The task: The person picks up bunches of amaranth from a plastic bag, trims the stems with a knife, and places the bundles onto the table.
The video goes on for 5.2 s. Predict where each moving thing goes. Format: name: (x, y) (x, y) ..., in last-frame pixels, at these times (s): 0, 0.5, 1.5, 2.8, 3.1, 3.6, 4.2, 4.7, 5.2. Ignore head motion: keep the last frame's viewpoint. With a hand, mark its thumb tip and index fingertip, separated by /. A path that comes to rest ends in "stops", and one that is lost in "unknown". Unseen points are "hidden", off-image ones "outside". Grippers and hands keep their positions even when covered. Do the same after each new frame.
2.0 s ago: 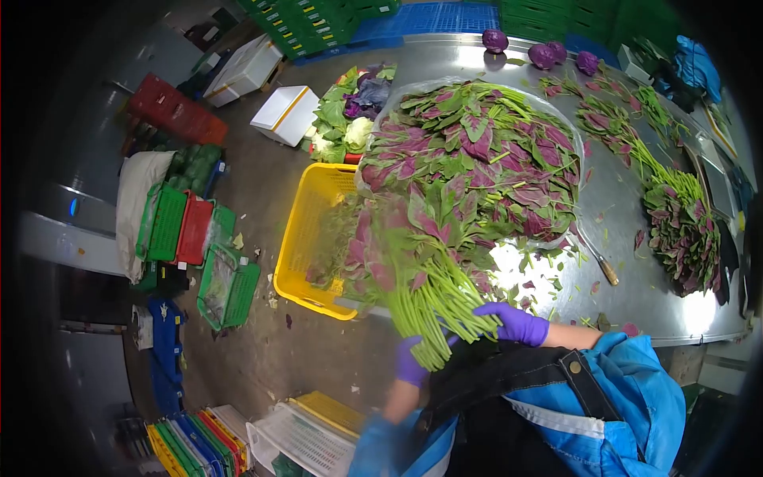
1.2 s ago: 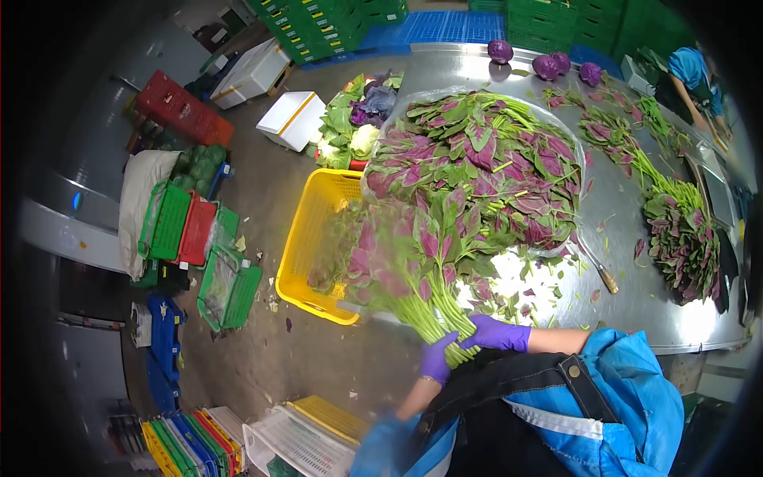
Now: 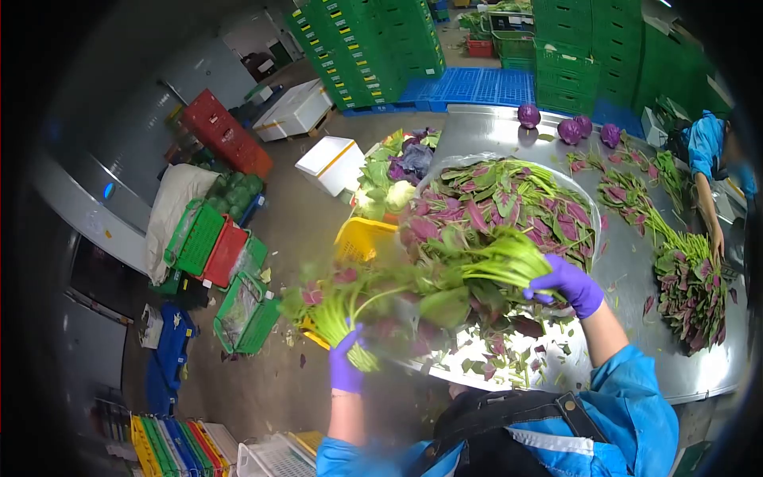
bunch of red-green amaranth: (417, 286) (433, 313) (427, 303) (457, 313) (457, 313) (455, 312) (451, 313) (449, 317) (448, 319)
left hand: (356, 329)/(351, 315) (456, 362)/(460, 352) (406, 368)/(407, 363) (458, 380)/(471, 371) (469, 378)/(484, 364) (468, 379)/(477, 363) (470, 379)/(470, 363) (476, 384)/(473, 371) (477, 384)/(472, 369)
right hand: (533, 285)/(519, 274) (474, 368)/(463, 360) (511, 341)/(497, 324) (465, 377)/(477, 358) (475, 348)/(474, 350) (481, 342)/(492, 342) (505, 362)/(511, 353) (472, 359)/(479, 358) (499, 287)/(497, 287)

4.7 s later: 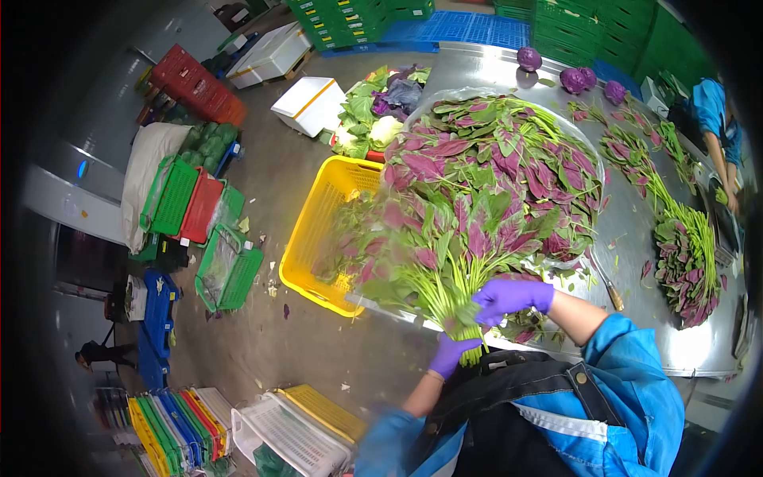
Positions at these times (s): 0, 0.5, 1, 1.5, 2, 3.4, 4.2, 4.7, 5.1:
right hand: (475, 314)/(483, 313) (504, 233)/(502, 234) (467, 295)/(470, 285) (447, 267)/(449, 259) (471, 269)/(469, 265) (478, 296)/(479, 293) (439, 271)/(437, 273) (408, 223)/(408, 224) (499, 307)/(492, 294)

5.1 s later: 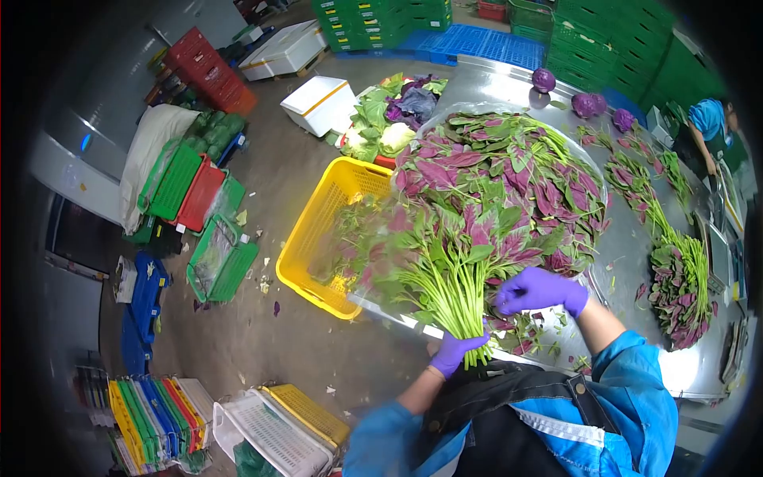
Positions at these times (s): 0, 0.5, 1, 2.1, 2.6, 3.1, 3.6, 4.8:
bunch of red-green amaranth: (451, 265) (454, 267) (452, 265) (446, 248) (447, 238) (461, 232) (471, 246) (629, 138)
left hand: (484, 338)/(481, 320) (488, 339)/(483, 322) (489, 340)/(483, 326) (433, 335)/(438, 319) (436, 308)/(441, 293) (456, 323)/(467, 290) (465, 321)/(476, 294) (617, 319)/(613, 304)
right hand: (506, 316)/(499, 303) (509, 330)/(516, 333) (478, 310)/(472, 305) (452, 299)/(445, 284) (487, 296)/(478, 281) (495, 295)/(502, 286) (535, 274)/(541, 266) (683, 184)/(689, 154)

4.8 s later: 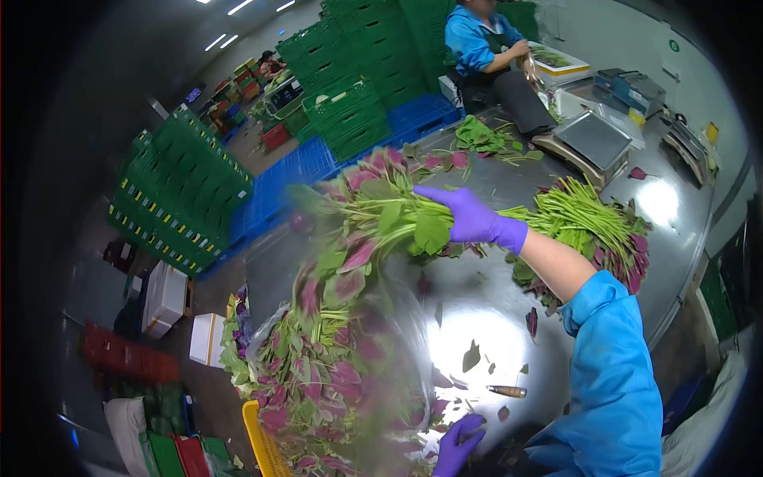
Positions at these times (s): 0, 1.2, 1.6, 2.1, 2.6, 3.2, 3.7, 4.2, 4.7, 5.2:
bunch of red-green amaranth: (376, 221) (443, 235) (446, 224) stops
bunch of red-green amaranth: hidden (304, 334) (293, 343) (287, 338) (269, 345) (280, 447) outside outside outside outside
knife with wooden handle: (489, 389) (489, 389) (489, 389) (489, 389) (489, 389) (489, 389) (489, 389) (456, 410) (376, 474) hidden
left hand: (484, 434)/(476, 416) (468, 410)/(463, 399) (419, 429)/(412, 416) (337, 420)/(334, 403) (298, 364)/(298, 348) (299, 441)/(299, 423) outside/(384, 465) outside outside outside
right hand: (442, 231)/(413, 186) (457, 251)/(438, 219) (334, 332)/(314, 312) (317, 314)/(289, 297) (284, 307)/(263, 293) (338, 447)/(307, 420) outside/(402, 468) (464, 425)/(454, 418) outside/(378, 473) outside

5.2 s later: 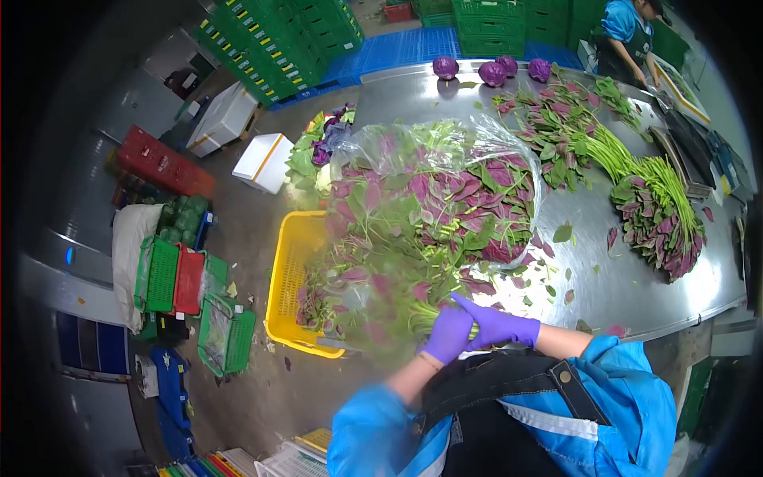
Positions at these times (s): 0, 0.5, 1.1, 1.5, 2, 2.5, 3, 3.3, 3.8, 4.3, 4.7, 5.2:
bunch of red-green amaranth: (393, 312) (410, 300) (418, 335) (456, 331) (401, 333) (400, 331) (407, 321) (415, 322) (415, 329) (406, 335) (413, 335) (412, 338)
left hand: (468, 329)/(467, 319) (402, 301)/(366, 264) (409, 301)/(420, 276) (463, 359)/(471, 330) (406, 345)/(411, 324) (407, 354)/(409, 328) (414, 365)/(416, 338) (424, 361)/(426, 340) (412, 361)/(401, 327) (409, 354)/(413, 322) (400, 352)/(422, 321) (403, 341)/(423, 323)
right hand: (466, 350)/(455, 294) (484, 323)/(476, 316) (492, 334)/(473, 322) (508, 309)/(495, 306) (489, 280)/(477, 263) (460, 336)/(450, 332) (498, 252)/(491, 242) (460, 265)/(459, 257) (497, 246)/(494, 236) (471, 270)/(469, 259) (451, 316)/(442, 288) (457, 324)/(456, 315)

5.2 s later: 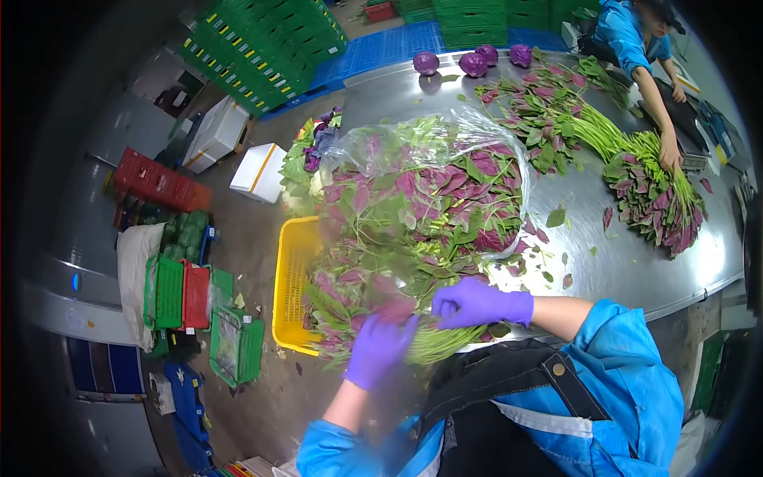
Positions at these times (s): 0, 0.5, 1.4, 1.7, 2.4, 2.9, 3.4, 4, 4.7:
bunch of red-green amaranth: (405, 334) (416, 334) (402, 332) (406, 330) (416, 327) (413, 322) (415, 325) (428, 339) (543, 268)
left hand: (395, 337)/(413, 318) (397, 340)/(417, 320) (405, 367)/(391, 325) (404, 366)/(398, 326) (417, 365)/(415, 323) (417, 365)/(419, 326) (412, 365)/(411, 315) (417, 367)/(424, 328) (387, 307)/(386, 287)
right hand: (446, 317)/(445, 308) (442, 309)/(432, 288) (497, 244)/(488, 236) (479, 246)/(472, 237) (447, 311)/(440, 278) (464, 244)/(463, 246) (477, 241)/(470, 229) (483, 331)/(439, 293) (596, 284)/(584, 275)

